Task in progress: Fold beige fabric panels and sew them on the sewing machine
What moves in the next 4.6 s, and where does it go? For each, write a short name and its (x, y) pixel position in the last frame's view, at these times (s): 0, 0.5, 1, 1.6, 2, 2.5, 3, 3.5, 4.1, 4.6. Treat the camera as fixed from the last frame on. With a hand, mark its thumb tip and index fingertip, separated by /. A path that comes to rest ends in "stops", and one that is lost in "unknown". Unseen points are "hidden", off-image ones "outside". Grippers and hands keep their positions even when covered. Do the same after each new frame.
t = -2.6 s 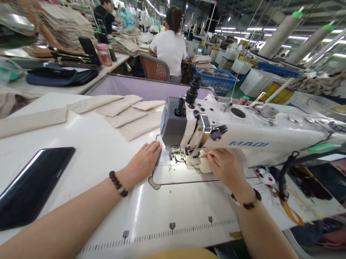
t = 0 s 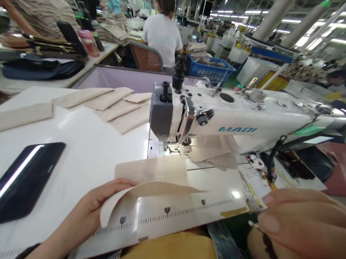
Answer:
beige fabric panel: (151, 186) (153, 178) (154, 179) (151, 180) (150, 180) (149, 181) (148, 180) (146, 179) (149, 179) (152, 179)

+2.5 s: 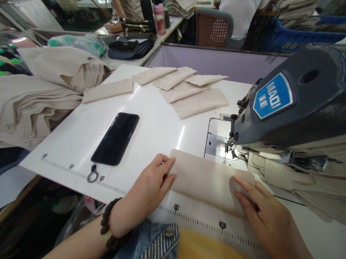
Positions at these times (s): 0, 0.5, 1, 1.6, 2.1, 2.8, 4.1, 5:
beige fabric panel: (208, 181) (206, 179) (204, 177) (206, 178) (211, 180) (205, 178) (217, 142) (218, 139)
left hand: (173, 172)/(178, 160) (174, 171)/(178, 161) (176, 171)/(176, 160) (180, 166)/(176, 161) (199, 175)/(199, 168) (203, 185)/(198, 156) (225, 163)/(222, 152) (224, 158)/(223, 146)
right hand: (241, 193)/(234, 179) (240, 190)/(232, 178) (243, 191)/(232, 178) (240, 188)/(242, 175) (230, 187)/(219, 178) (210, 189)/(206, 169) (243, 174)/(232, 170) (241, 173)/(230, 166)

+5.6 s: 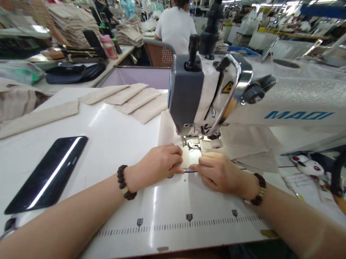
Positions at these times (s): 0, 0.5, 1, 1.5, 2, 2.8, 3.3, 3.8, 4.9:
beige fabric panel: (173, 139) (173, 139) (173, 139) (172, 139) (173, 139) (172, 137) (170, 131) (169, 127) (145, 154)
left hand: (185, 169)/(180, 167) (187, 167)/(181, 167) (187, 167)/(182, 167) (184, 158)/(184, 163) (187, 167)/(185, 169) (186, 169)/(183, 171) (181, 158)/(182, 160) unknown
right hand: (199, 170)/(195, 173) (197, 173)/(193, 173) (199, 174)/(193, 174) (197, 176)/(186, 169) (196, 177)/(187, 172) (193, 173)/(188, 169) (190, 161)/(185, 154) (190, 160)/(186, 152) (190, 158)/(185, 150)

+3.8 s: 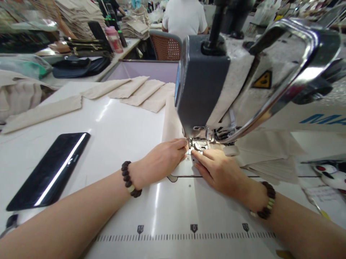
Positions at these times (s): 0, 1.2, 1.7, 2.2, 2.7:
beige fabric panel: (174, 126) (148, 154) (152, 162) (154, 155) (154, 139)
right hand: (196, 163)/(192, 153) (197, 162)/(191, 151) (203, 171)/(196, 171) (204, 174)/(197, 173) (203, 162)/(191, 152)

